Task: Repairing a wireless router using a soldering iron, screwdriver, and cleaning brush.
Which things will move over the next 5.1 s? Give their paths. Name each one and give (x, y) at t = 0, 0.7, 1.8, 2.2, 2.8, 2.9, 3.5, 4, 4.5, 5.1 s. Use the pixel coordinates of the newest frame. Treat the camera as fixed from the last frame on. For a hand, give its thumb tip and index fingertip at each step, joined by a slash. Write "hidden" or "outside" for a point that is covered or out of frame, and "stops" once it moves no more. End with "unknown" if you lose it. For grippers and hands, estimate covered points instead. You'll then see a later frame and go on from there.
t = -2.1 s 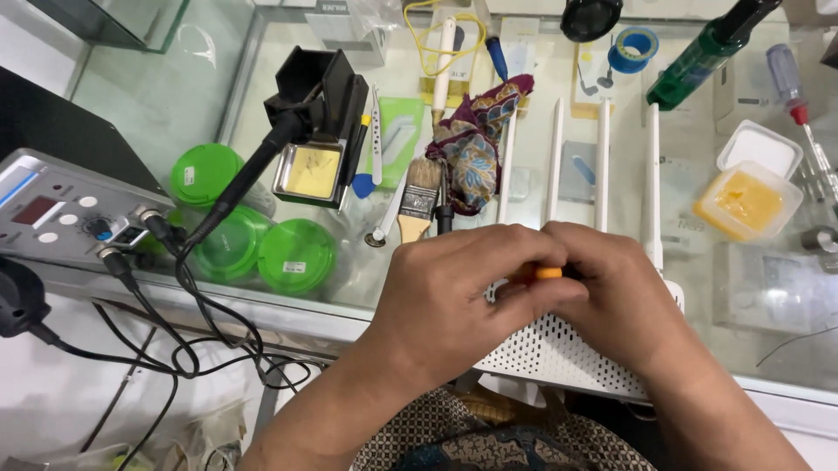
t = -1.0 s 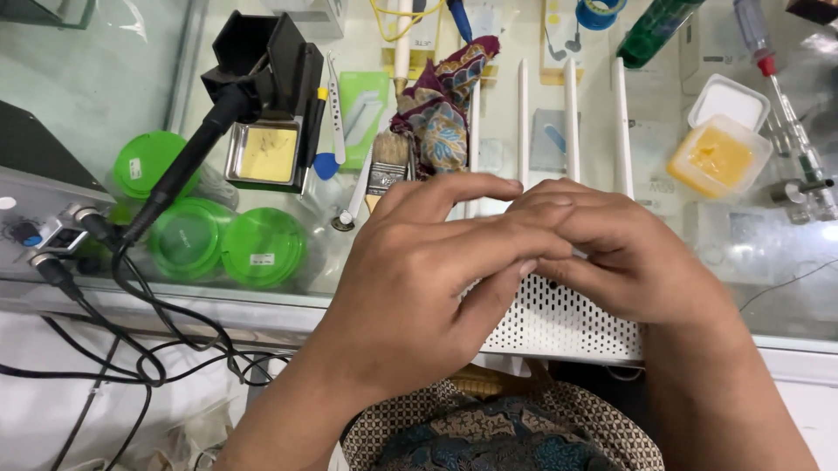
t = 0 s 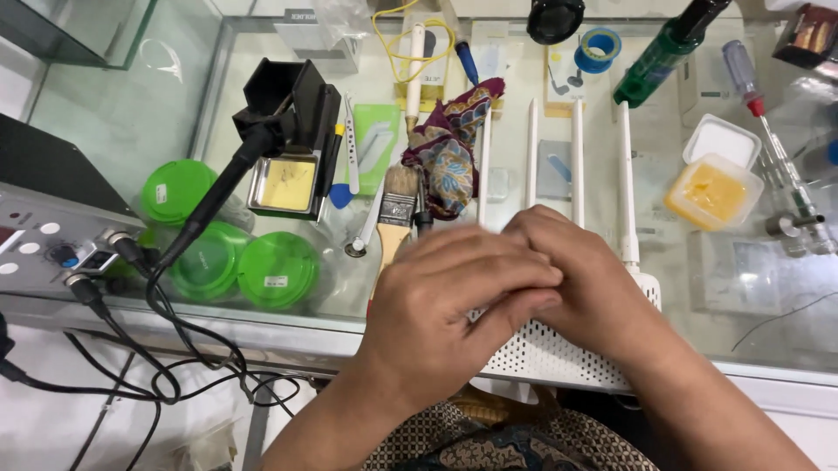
white wireless router with four antennas: (543, 340) (535, 334) (548, 340) (537, 333) (547, 343) (541, 335) (562, 332) (569, 343) (545, 325) (537, 342)
red and yellow screwdriver: hidden hidden (528, 273) (537, 265) (517, 252) (514, 250) (433, 346) (438, 372) (438, 353) (447, 369)
left hand: (549, 289)/(549, 277) (530, 263)/(540, 242) (553, 284)/(561, 244) (535, 270)/(566, 247) (540, 277)/(559, 246) (532, 271)/(554, 233) (471, 342)/(444, 294) (488, 369)/(444, 304) (513, 348)/(434, 283) (529, 361)/(462, 310)
right hand: (503, 289)/(515, 278) (498, 284)/(492, 261) (502, 282)/(502, 279) (518, 279)/(506, 271) (506, 282)/(526, 266) (509, 282)/(497, 235) (655, 338)/(676, 285) (634, 350)/(710, 269) (598, 355)/(623, 315) (629, 379)/(630, 332)

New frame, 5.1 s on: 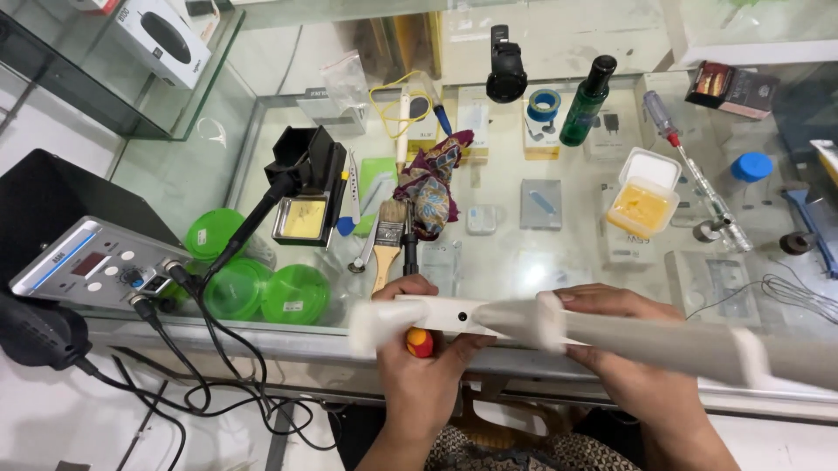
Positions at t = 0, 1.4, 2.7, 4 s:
white wireless router with four antennas: (491, 321) (536, 318) (524, 290) (532, 271)
red and yellow screwdriver: (419, 341) (394, 342) (399, 329) (514, 378)
left hand: (483, 334)/(431, 296) (435, 328)/(448, 301) (429, 316)/(429, 337) (530, 382)/(528, 353)
right hand: (564, 346)/(566, 311) (647, 319)/(599, 278) (651, 340)/(601, 307) (568, 329)/(573, 264)

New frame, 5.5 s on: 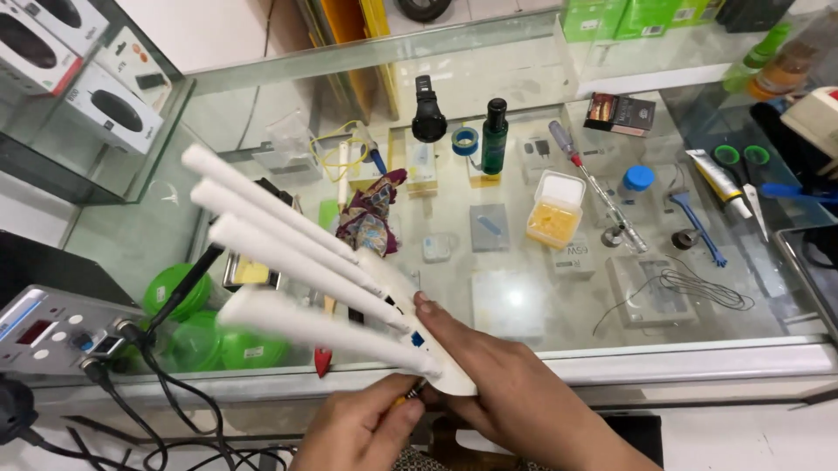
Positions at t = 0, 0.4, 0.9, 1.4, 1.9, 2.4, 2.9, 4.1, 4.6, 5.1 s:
white wireless router with four antennas: (409, 321) (440, 324) (440, 340) (506, 305) (504, 312) (506, 329) (499, 297) (473, 353) (465, 325) (454, 321)
red and yellow screwdriver: (409, 394) (419, 395) (366, 359) (324, 330) (290, 306) (284, 322) stops
wooden brush with red tip: (325, 334) (325, 334) (325, 334) (325, 334) (325, 334) (282, 339) (308, 400) (353, 310) (367, 279) (400, 336)
left hand: (413, 407)/(429, 382) (422, 410)/(423, 379) (437, 432)/(429, 423) (276, 324)/(281, 285) (317, 324)/(304, 313) (283, 381)/(284, 334) (330, 430)/(340, 404) (399, 334)/(385, 301) (403, 310)/(395, 281) (408, 338)/(415, 334)
right hand: (437, 394)/(422, 310) (462, 391)/(438, 296) (464, 405)/(446, 316) (549, 322)/(547, 256) (563, 324)/(568, 287) (581, 329)/(575, 296) (516, 370)/(537, 336) (532, 321)/(517, 321) (523, 301)/(532, 288) (500, 377)/(515, 265)

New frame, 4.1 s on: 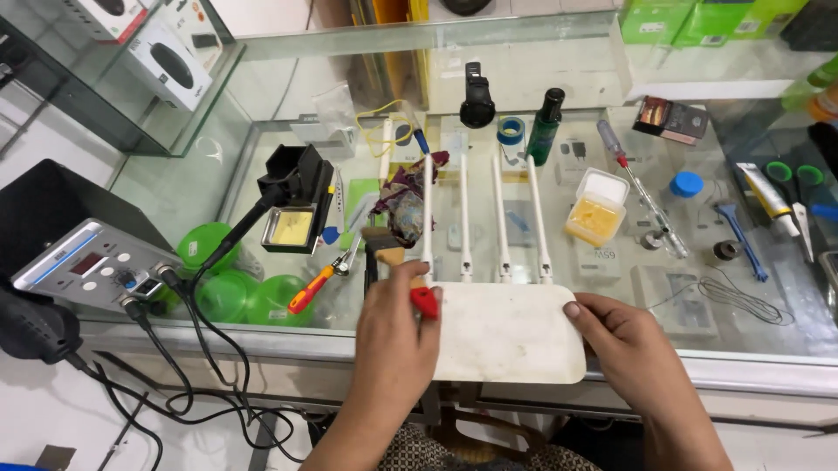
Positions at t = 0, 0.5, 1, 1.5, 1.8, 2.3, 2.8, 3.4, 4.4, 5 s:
white wireless router with four antennas: (504, 332) (496, 306) (484, 301) stops
wooden brush with red tip: (403, 271) (414, 245) (446, 307) (465, 290) (381, 302) (350, 333) (351, 333) (352, 335) (353, 330) (381, 290)
green spray bottle with black top: (545, 128) (545, 128) (545, 128) (545, 128) (545, 128) (548, 122) (626, 221) (560, 278) (642, 269) (644, 288)
left hand: (437, 303)/(427, 270) (439, 283)/(436, 253) (448, 307)/(454, 304) (467, 281)/(465, 304) (379, 293)/(392, 306) (329, 319)/(349, 328) (335, 317)/(355, 326) (339, 318)/(358, 327) (332, 317)/(355, 320) (392, 273)/(390, 287)
right hand: (569, 307)/(551, 306) (559, 287)/(568, 276) (527, 359)/(556, 250) (525, 358)/(556, 255) (523, 362)/(555, 255) (547, 105)/(570, 86) (659, 170)/(628, 188) (543, 299)/(552, 262) (653, 254)/(664, 227) (636, 299)/(685, 258)

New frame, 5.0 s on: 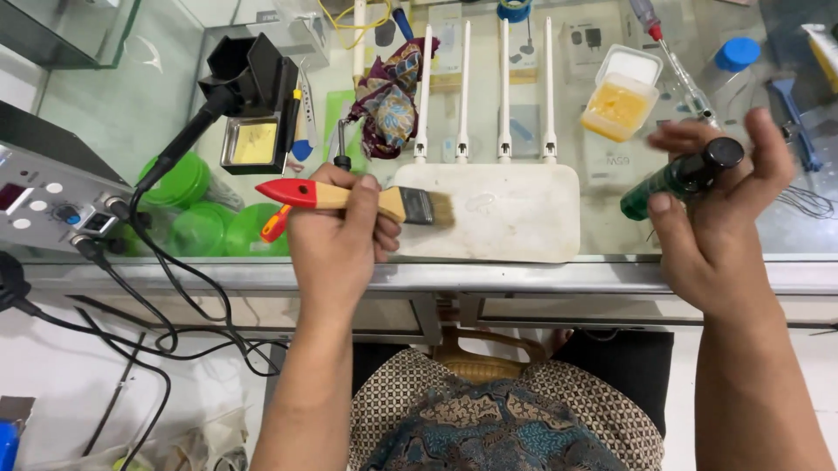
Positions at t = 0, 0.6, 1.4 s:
wooden brush with red tip: (356, 200) (416, 201) (385, 187)
left hand: (368, 180)/(367, 198) (410, 186)/(409, 201) (421, 187)/(414, 197)
right hand: (669, 193)/(748, 126) (494, 277)/(543, 164) (495, 279)/(539, 161)

